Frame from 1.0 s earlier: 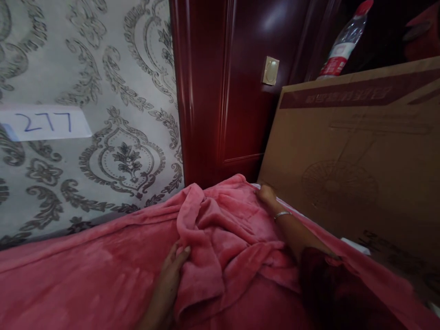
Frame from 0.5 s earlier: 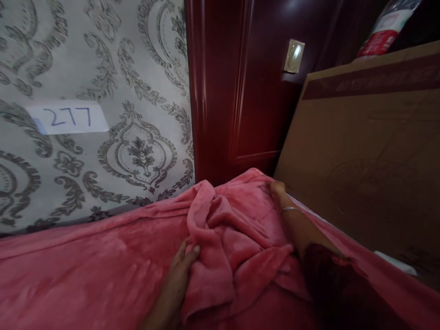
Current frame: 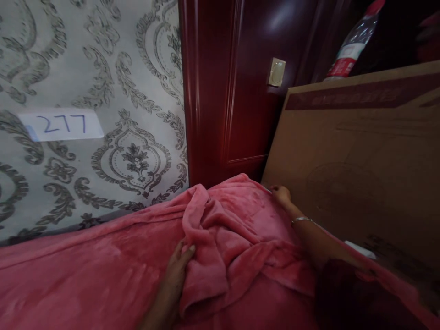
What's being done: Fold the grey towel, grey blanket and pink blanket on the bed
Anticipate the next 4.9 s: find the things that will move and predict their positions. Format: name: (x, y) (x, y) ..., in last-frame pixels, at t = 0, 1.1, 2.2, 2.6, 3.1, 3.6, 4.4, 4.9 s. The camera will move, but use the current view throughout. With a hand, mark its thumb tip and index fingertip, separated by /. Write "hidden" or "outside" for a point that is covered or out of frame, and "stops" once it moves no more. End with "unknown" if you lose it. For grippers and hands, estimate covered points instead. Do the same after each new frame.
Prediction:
pink fleece blanket: (134, 270) (128, 281) (142, 270) (141, 269) (145, 258) (151, 260) (163, 264) (164, 265)
left hand: (196, 242)/(193, 237) (197, 241)/(207, 230) (207, 252)/(209, 237) (207, 250)/(209, 236) (208, 250)/(209, 236) (209, 251)/(210, 237) (210, 247)/(210, 234) (214, 249)/(211, 234)
right hand: (270, 189)/(267, 188) (261, 186)/(265, 166) (222, 180)/(225, 174) (232, 196)/(230, 183) (269, 195)/(269, 195) unknown

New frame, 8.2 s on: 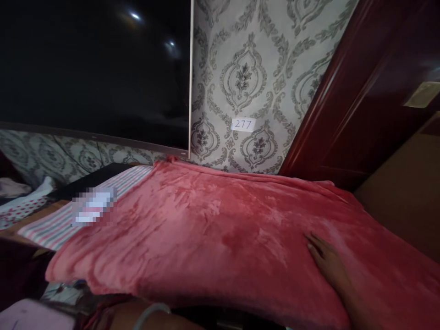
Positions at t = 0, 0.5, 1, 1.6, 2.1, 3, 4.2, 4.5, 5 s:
pink fleece blanket: (247, 234) (247, 234) (247, 234) (247, 234) (234, 233) (223, 226) (226, 219) (223, 223) (228, 220)

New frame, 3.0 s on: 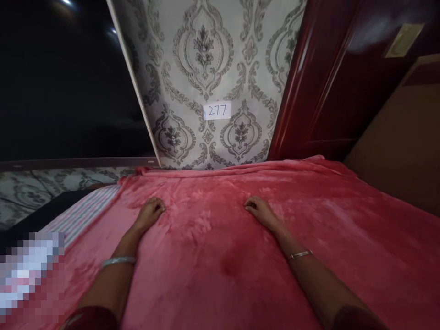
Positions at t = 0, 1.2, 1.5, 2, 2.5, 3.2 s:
pink fleece blanket: (220, 243) (221, 237) (218, 243) (224, 232) (223, 237) (224, 239)
left hand: (164, 208)/(162, 211) (151, 195)/(152, 197) (158, 197)/(154, 206) (163, 207)/(158, 216) (117, 211)/(113, 208) (117, 200)/(117, 196)
right hand: (247, 209)/(245, 209) (247, 199)/(245, 202) (243, 205)/(244, 206) (243, 215)/(246, 215) stops

